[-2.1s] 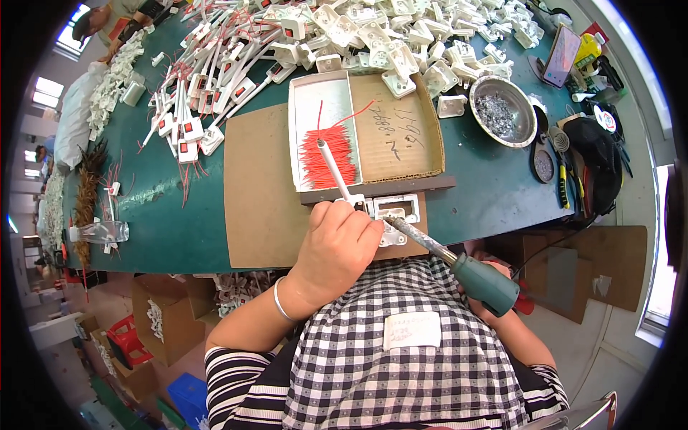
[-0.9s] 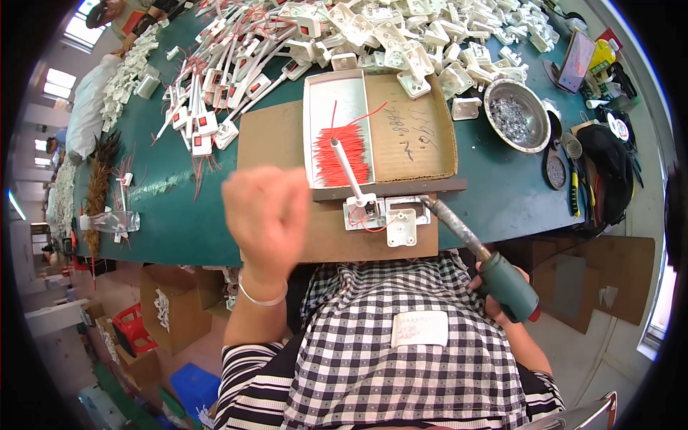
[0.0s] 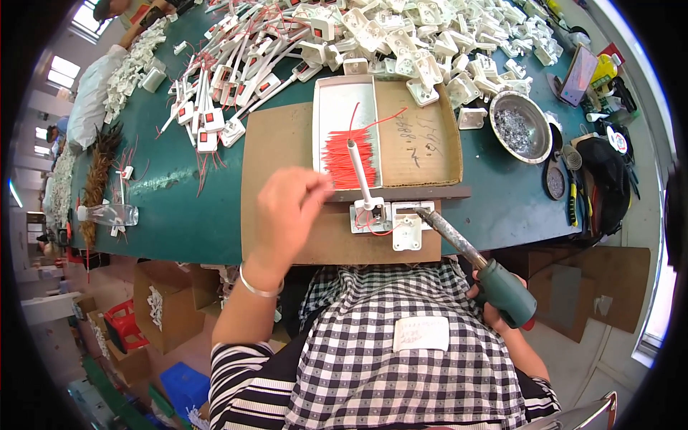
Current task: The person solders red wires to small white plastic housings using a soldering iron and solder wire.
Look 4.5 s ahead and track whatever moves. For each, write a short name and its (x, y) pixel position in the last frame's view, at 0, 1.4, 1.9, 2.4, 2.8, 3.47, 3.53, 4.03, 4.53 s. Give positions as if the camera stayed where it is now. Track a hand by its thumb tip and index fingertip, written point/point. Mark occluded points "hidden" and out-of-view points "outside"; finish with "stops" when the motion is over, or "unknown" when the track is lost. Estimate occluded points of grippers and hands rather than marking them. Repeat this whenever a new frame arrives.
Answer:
green soldering gun: (497, 282) (468, 281) (483, 281) (489, 279) (503, 284) (490, 289) (490, 289) (489, 288) (493, 292)
left hand: (325, 191)/(321, 185) (366, 226)/(367, 225) (366, 226)/(368, 226) (361, 244)/(362, 235) (394, 237)/(396, 233) (397, 230)/(397, 231) stops
right hand: (475, 288)/(474, 280) (455, 299)/(460, 282) (475, 286)/(467, 275) (474, 284)/(473, 276) (484, 295)/(480, 286) (478, 311)/(479, 292) (478, 311)/(479, 292) (478, 307)/(481, 290) (476, 314)/(479, 294)

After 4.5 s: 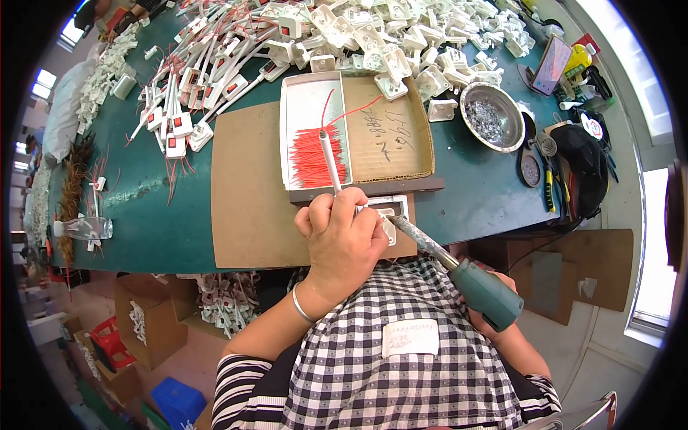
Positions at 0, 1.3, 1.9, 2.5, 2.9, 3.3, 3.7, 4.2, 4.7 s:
green soldering gun: (475, 283) (502, 258) (513, 225) (534, 235) (536, 229) (526, 220) (524, 219) (529, 210) (522, 211)
white switch housing with tube and red wires: (338, 188) (342, 191) (153, 306) hidden hidden hidden hidden hidden hidden
white square plastic housing: (388, 229) (381, 228) (178, 306) hidden hidden hidden hidden hidden hidden
white square plastic housing: hidden hidden hidden hidden (361, 56) (359, 230) (385, 228) stops
right hand: (460, 306)/(461, 286) (486, 287)/(479, 257) (508, 252)/(492, 227) (522, 259)/(521, 233) (526, 253)/(520, 228) (513, 248)/(507, 222) (513, 247)/(504, 223) (521, 236)/(509, 215) (519, 235)/(500, 218)

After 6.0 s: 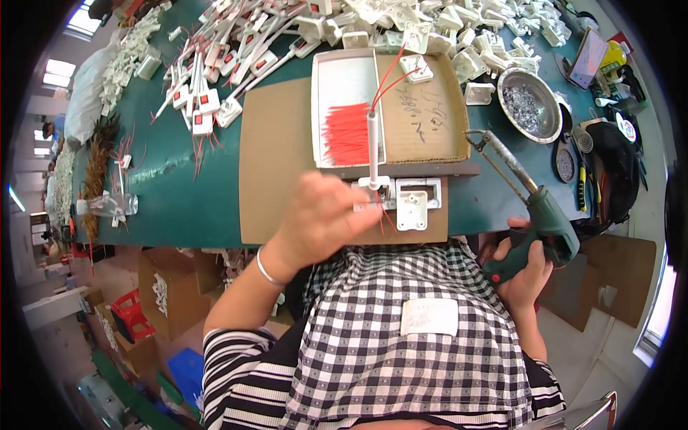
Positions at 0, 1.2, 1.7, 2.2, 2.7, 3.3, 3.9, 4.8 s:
green soldering gun: (545, 212) (498, 260) (487, 264) (484, 265) (498, 263) (510, 271) (490, 270) (489, 272)
left hand: (362, 213)/(376, 200) (370, 215)/(374, 206) (373, 214)/(374, 208) (373, 211)/(376, 206) (374, 210)/(376, 205) (395, 226)/(402, 216) stops
right hand: (536, 239)/(531, 211) (483, 278)/(479, 271) (472, 283)/(470, 265) (474, 282)/(474, 262) (479, 276)/(480, 263) (493, 281)/(485, 271) (475, 287)/(479, 262) (469, 292)/(480, 264)

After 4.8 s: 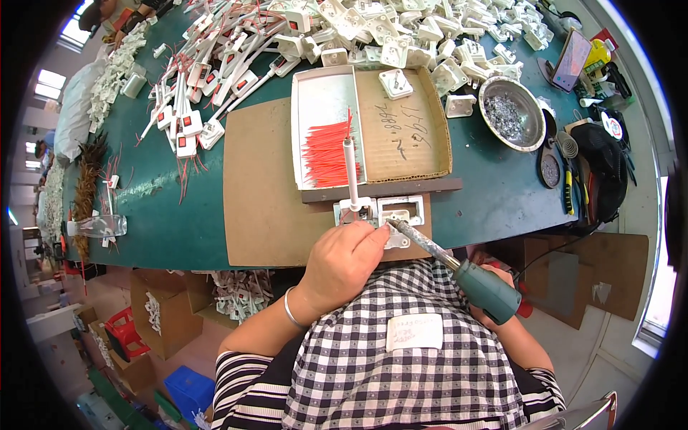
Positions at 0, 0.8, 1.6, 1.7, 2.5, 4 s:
green soldering gun: (477, 283) (487, 280) (497, 274) (497, 274) (471, 278) (487, 273)
short red wire: hidden hidden (331, 170) (334, 188) (364, 222) (360, 232)
left hand: (378, 245)/(387, 231) (376, 244)/(383, 230) (323, 175)/(321, 172) (322, 189)/(320, 186) (355, 232)/(354, 232) (353, 253)/(355, 244)
right hand: (458, 303)/(468, 275) (464, 299)/(469, 271) (476, 278)/(471, 269) (477, 280)/(471, 270) (456, 292)/(458, 278) (469, 290)/(467, 270)

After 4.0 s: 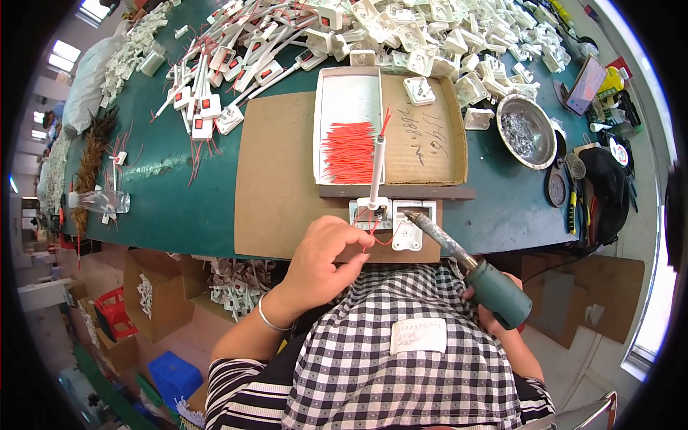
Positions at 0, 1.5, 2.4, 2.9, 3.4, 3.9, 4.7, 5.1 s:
green soldering gun: (489, 283) (488, 293) (506, 291) (490, 290) (519, 289) (542, 289) (554, 260) (552, 226)
white square plastic housing: (406, 232) (406, 232) (406, 232) (406, 232) (406, 232) (405, 228) (342, 216) (210, 306)
white switch housing with tube and red wires: (373, 201) (373, 201) (373, 201) (373, 201) (373, 201) (381, 196) (285, 198) (187, 308)
left hand: (363, 252)/(366, 243) (397, 230)/(399, 229) (397, 229)/(397, 228) (397, 229)/(399, 230) (396, 227)/(396, 229) (406, 256)/(413, 204) (360, 227)/(339, 180) (202, 299)/(182, 287)
right hand: (471, 298)/(470, 278) (474, 314)/(477, 295) (486, 306)/(485, 291) (474, 312)/(478, 293) (498, 304)/(493, 290) (526, 312)/(521, 282) (541, 284)/(541, 255) (541, 249)/(540, 225)

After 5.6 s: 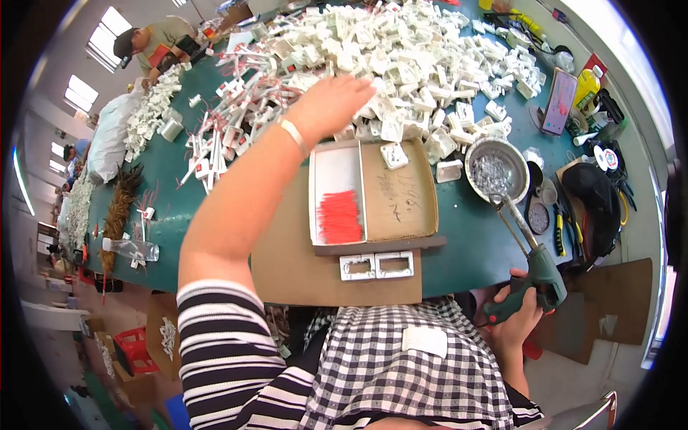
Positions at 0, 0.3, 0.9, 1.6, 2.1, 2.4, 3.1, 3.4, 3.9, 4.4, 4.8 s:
green soldering gun: (543, 267) (547, 266) (526, 271) (528, 259) (530, 254) (531, 258) (525, 260) stops
white square plastic housing: hidden (374, 126) (401, 279) (391, 275) stops
white switch housing with tube and red wires: hidden hidden hidden (257, 149) (273, 117) (255, 129) (346, 251) (358, 251) stops
left hand: (342, 115)/(371, 87) (374, 151)/(383, 113) (389, 292)/(403, 260) (357, 204)/(351, 184) (276, 119)/(273, 114) (250, 109)/(256, 105) (353, 226)/(353, 209) (368, 241)/(363, 221) (356, 238)/(354, 219) (352, 251)/(355, 237) (352, 258)/(375, 248)
right hand: (531, 286)/(529, 267) (535, 292)/(530, 271) (513, 296)/(511, 272) (519, 281)/(509, 265) (520, 279)/(513, 262) (521, 283)/(514, 265) (516, 286)/(510, 265) stops

